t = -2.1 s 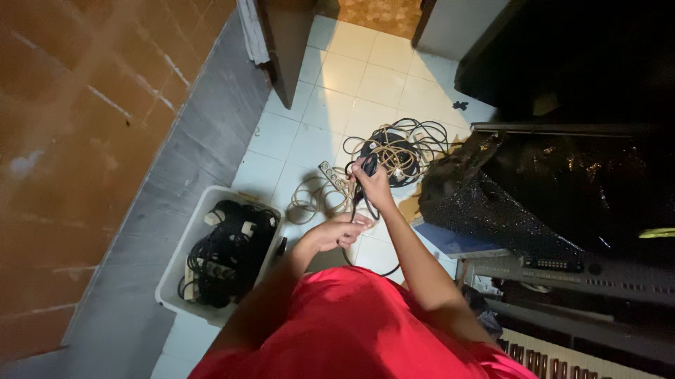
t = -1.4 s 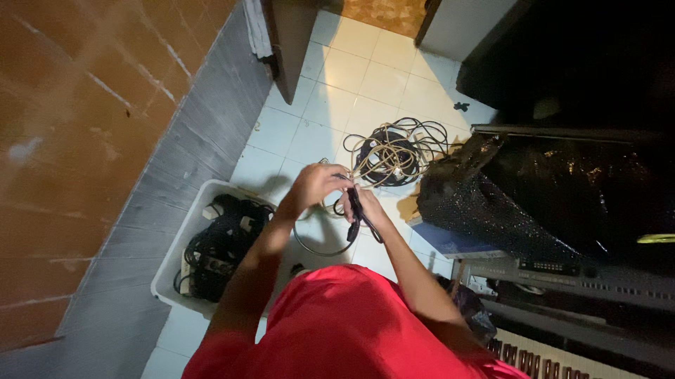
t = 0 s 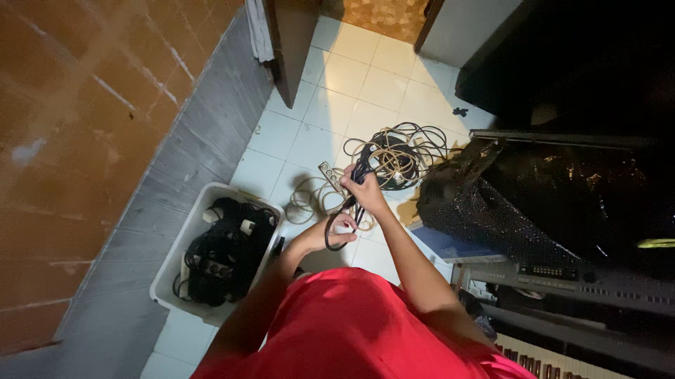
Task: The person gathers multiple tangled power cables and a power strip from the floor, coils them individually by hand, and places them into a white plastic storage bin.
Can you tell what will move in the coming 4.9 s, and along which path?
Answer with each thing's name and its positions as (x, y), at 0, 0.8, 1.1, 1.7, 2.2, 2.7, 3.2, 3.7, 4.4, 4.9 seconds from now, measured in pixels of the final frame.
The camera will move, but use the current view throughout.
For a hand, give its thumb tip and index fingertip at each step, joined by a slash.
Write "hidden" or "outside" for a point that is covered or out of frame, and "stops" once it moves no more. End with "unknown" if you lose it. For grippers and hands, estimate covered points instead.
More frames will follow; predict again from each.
black power cable: (354, 195) (344, 228) (346, 228) (350, 224) (352, 222) (326, 200) (305, 194) (262, 213) (218, 231) (205, 240)
left hand: (354, 240)/(355, 231) (338, 210)/(337, 216) (336, 197)/(335, 199) (341, 203)/(350, 198) (345, 200)/(350, 199) (316, 181)/(309, 185) (288, 186)/(285, 192) (237, 206)/(248, 209) (200, 236)/(201, 232) (191, 248)/(198, 259)
right hand: (343, 180)/(346, 179) (338, 208)/(335, 225) (342, 207)/(329, 227) (346, 228)/(334, 228) (355, 213)/(345, 213) (343, 203)/(346, 204) (314, 198)/(331, 196) (270, 207)/(265, 211) (218, 225)/(229, 220) (201, 232)/(210, 230)

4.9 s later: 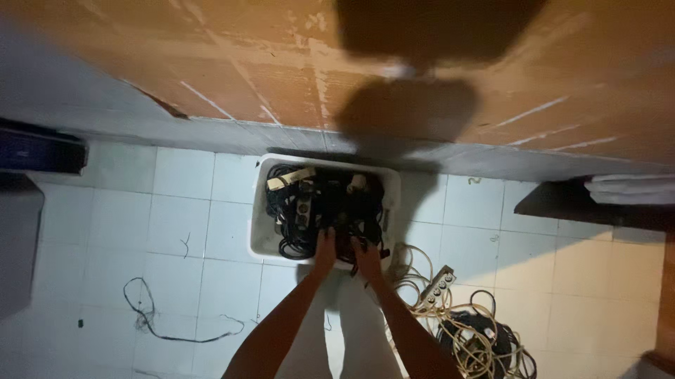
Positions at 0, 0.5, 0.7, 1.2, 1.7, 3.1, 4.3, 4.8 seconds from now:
black power cable: (344, 237) (338, 225) (341, 225) (340, 219) (340, 222) hidden hidden hidden
white and red power strip with beige cord: (436, 290) (436, 290) (436, 290) (436, 290) (436, 290) (436, 290) (410, 341) (427, 366)
left hand: (333, 226)/(323, 226) (324, 197)/(323, 200) (336, 200)/(333, 195) (333, 203)/(331, 196) (337, 207)/(335, 199) (382, 363)/(383, 362) (425, 371)/(419, 365) outside/(420, 376)
right hand: (352, 237)/(356, 239) (344, 211)/(354, 203) (342, 209)/(355, 195) (345, 217)/(350, 202) (343, 215)/(350, 202) outside/(388, 378) (394, 355)/(410, 357) (403, 359)/(407, 363)

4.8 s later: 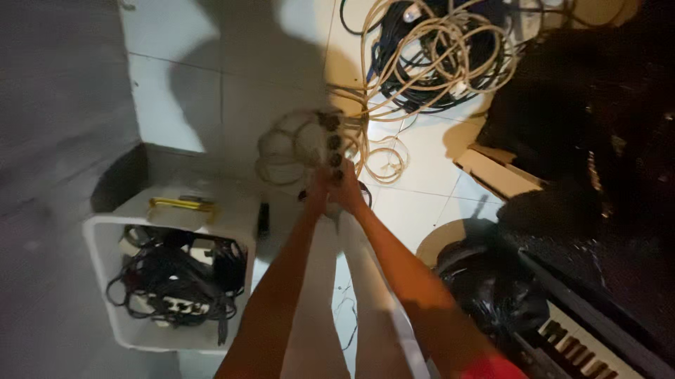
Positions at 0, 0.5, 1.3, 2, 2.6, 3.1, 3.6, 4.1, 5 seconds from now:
white and red power strip with beige cord: (333, 147) (398, 170) outside outside outside outside outside outside outside
left hand: (343, 171)/(338, 172) (340, 261)/(338, 256) outside outside outside outside outside outside outside
right hand: (324, 182)/(338, 164) (358, 220)/(364, 212) outside/(447, 354) outside outside outside outside outside outside

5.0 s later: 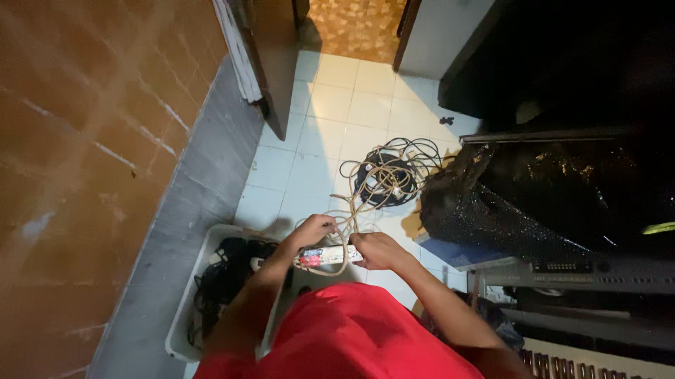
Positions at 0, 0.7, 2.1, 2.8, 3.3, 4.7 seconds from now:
white and red power strip with beige cord: (330, 255) (340, 198) (328, 249) (344, 197) (357, 213) (332, 239)
left hand: (335, 229)/(336, 229) (340, 235)/(339, 249) (328, 250)/(329, 229) (346, 256)/(339, 259) (345, 247)/(341, 244) (339, 242)/(344, 235)
right hand: (356, 265)/(358, 245) (353, 214)/(364, 187) (351, 270)/(342, 233) (358, 218)/(374, 204) (372, 234)/(380, 220) (353, 260)/(350, 229)

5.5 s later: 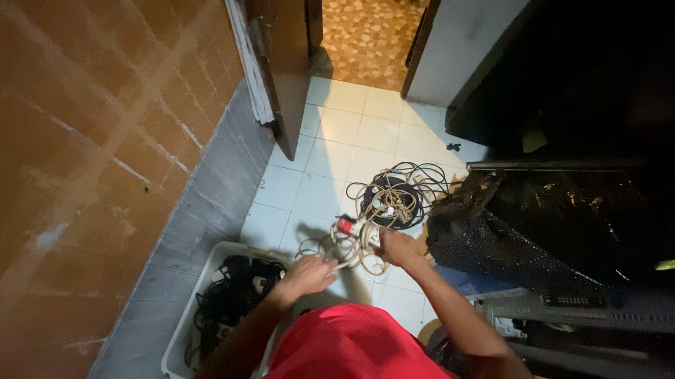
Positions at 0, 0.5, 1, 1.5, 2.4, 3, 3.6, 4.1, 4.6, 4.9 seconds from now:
white and red power strip with beige cord: (361, 231) (348, 278) (337, 265) (349, 229) (358, 237) (347, 278) (344, 260) (352, 231) (362, 214) (357, 246)
left hand: (335, 276)/(330, 266) (339, 243)/(336, 239) (330, 257)/(339, 239) (351, 270)/(350, 264) (331, 270)/(328, 265) (349, 245)/(347, 241) (341, 259)/(345, 253) (349, 266)/(349, 259) (338, 280)/(329, 277) (341, 268)/(331, 257)
right hand: (375, 250)/(384, 236) (372, 293)/(367, 270) (357, 288)/(346, 256) (359, 258)/(353, 226) (376, 255)/(382, 239) (371, 295)/(365, 269) (365, 284)/(360, 254) (367, 256)/(367, 226) (369, 234)/(385, 224) (375, 270)/(382, 253)

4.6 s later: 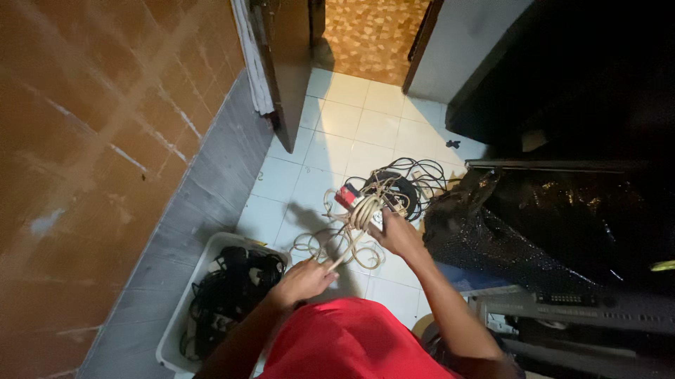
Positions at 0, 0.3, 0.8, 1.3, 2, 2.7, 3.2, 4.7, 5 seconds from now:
white and red power strip with beige cord: (362, 210) (356, 242) (340, 277) (333, 260) (353, 221) (348, 250) (348, 261) (356, 211) (360, 225)
left hand: (336, 275)/(327, 272) (340, 264)/(330, 252) (349, 255)/(346, 246) (338, 240)/(344, 237) (336, 267)/(331, 274) (335, 270)/(335, 263) (349, 271)/(344, 264) (330, 279)/(327, 282) (338, 287)/(327, 284)
right hand: (368, 230)/(385, 220) (373, 266)/(380, 249) (367, 291)/(358, 265) (355, 283)/(346, 262) (365, 245)/(374, 224) (371, 277)/(376, 254) (365, 266)/(367, 253) (369, 237)/(382, 220) (373, 247)/(384, 231)

